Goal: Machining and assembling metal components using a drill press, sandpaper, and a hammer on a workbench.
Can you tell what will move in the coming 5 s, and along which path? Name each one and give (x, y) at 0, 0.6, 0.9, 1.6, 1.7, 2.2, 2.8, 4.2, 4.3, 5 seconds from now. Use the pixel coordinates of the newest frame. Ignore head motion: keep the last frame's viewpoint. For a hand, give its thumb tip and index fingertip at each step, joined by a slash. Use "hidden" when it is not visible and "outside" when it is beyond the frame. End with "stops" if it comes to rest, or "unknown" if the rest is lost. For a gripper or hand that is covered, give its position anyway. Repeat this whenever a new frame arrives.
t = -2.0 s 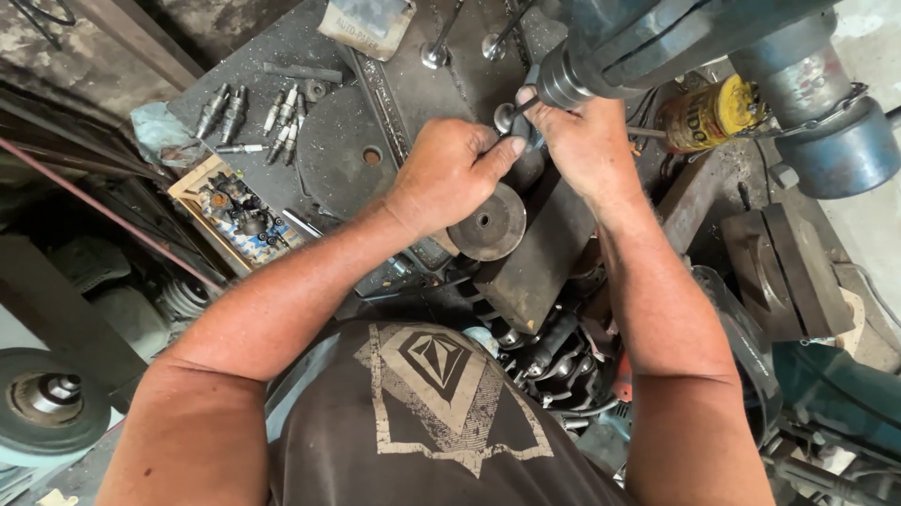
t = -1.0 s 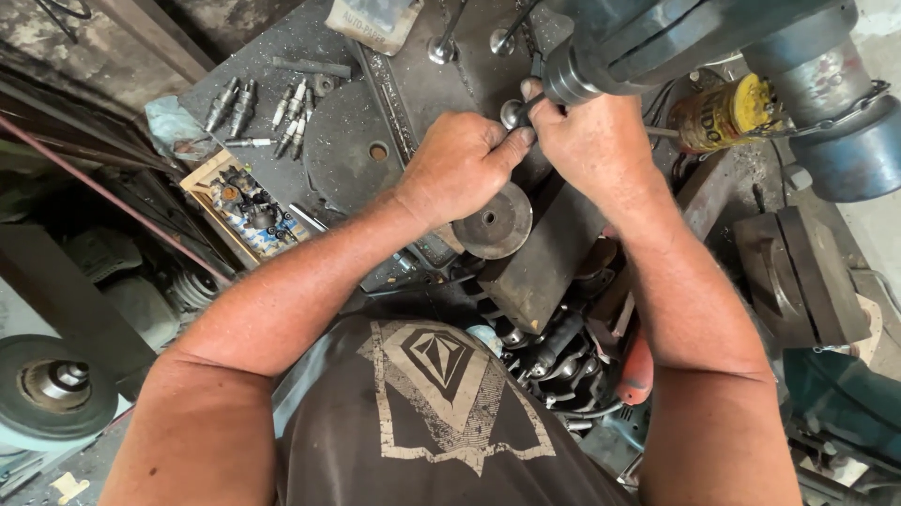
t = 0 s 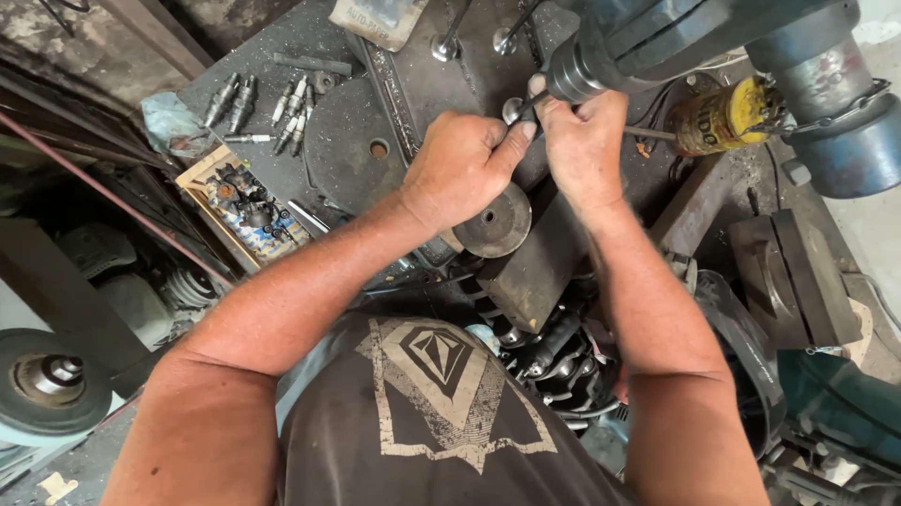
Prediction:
gray sandpaper piece: (529, 112) (534, 113) (555, 112) (550, 101) (549, 101) (526, 133) (505, 152) hidden hidden hidden
left hand: (533, 129)/(494, 176) (534, 130)/(493, 176) (534, 135)/(498, 174) (540, 133)/(498, 173) (542, 134)/(498, 174) (491, 131)/(494, 119) (483, 155)/(481, 152) unknown
right hand: (537, 78)/(541, 107) (540, 101)/(535, 108) (527, 109)/(529, 110) (532, 110)/(535, 96) (535, 113)/(541, 102) (523, 127)/(528, 130) (510, 148)/(510, 154) (707, 93)/(763, 71) (664, 111)/(670, 90) (507, 95)/(522, 114)

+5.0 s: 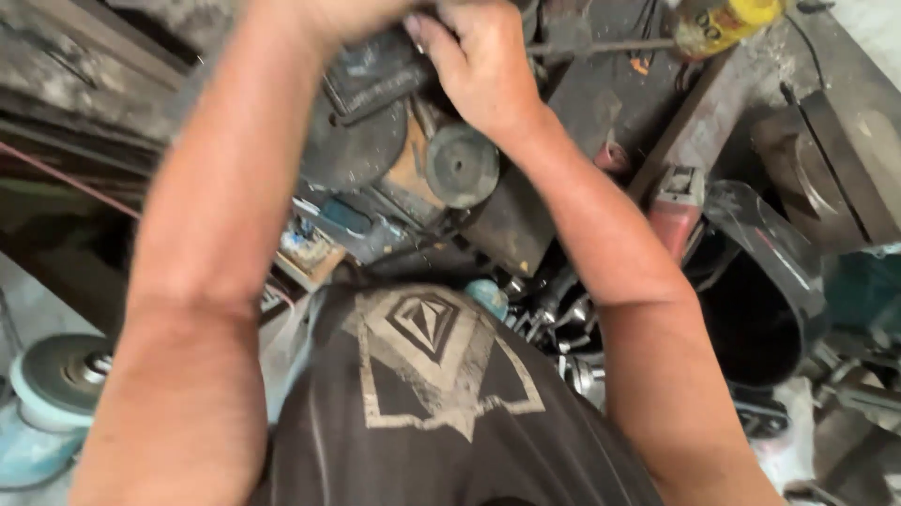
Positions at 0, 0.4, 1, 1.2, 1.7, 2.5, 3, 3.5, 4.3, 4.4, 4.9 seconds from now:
polished engine valve: hidden hidden outside outside (411, 87) (500, 293) (305, 275) (266, 148) (282, 181) (254, 202) (219, 219)
pair of shiny engine valves: outside outside outside outside (501, 123) (620, 288) (464, 270) (402, 93) (349, 124) stops
dark engine valve: hidden hidden hidden hidden hidden hidden (361, 119) (361, 119) (361, 119) (361, 119) (418, 164)
left hand: (457, 20)/(436, 18) (413, 47)/(387, 49) outside outside (420, 98)/(403, 94) (526, 303)/(505, 303) (315, 288)/(305, 298) (260, 150)/(262, 144) (292, 186)/(292, 173) (265, 206)/(265, 197) (237, 218)/(240, 210)
right hand: (412, 28)/(437, 46) (418, 27)/(427, 44) outside/(492, 5) outside (697, 28)/(727, 14) (633, 284)/(634, 281) (464, 267)/(467, 264) (412, 84)/(438, 77) (449, 103)/(458, 112) (443, 133)/(465, 132) (467, 175)/(479, 184)

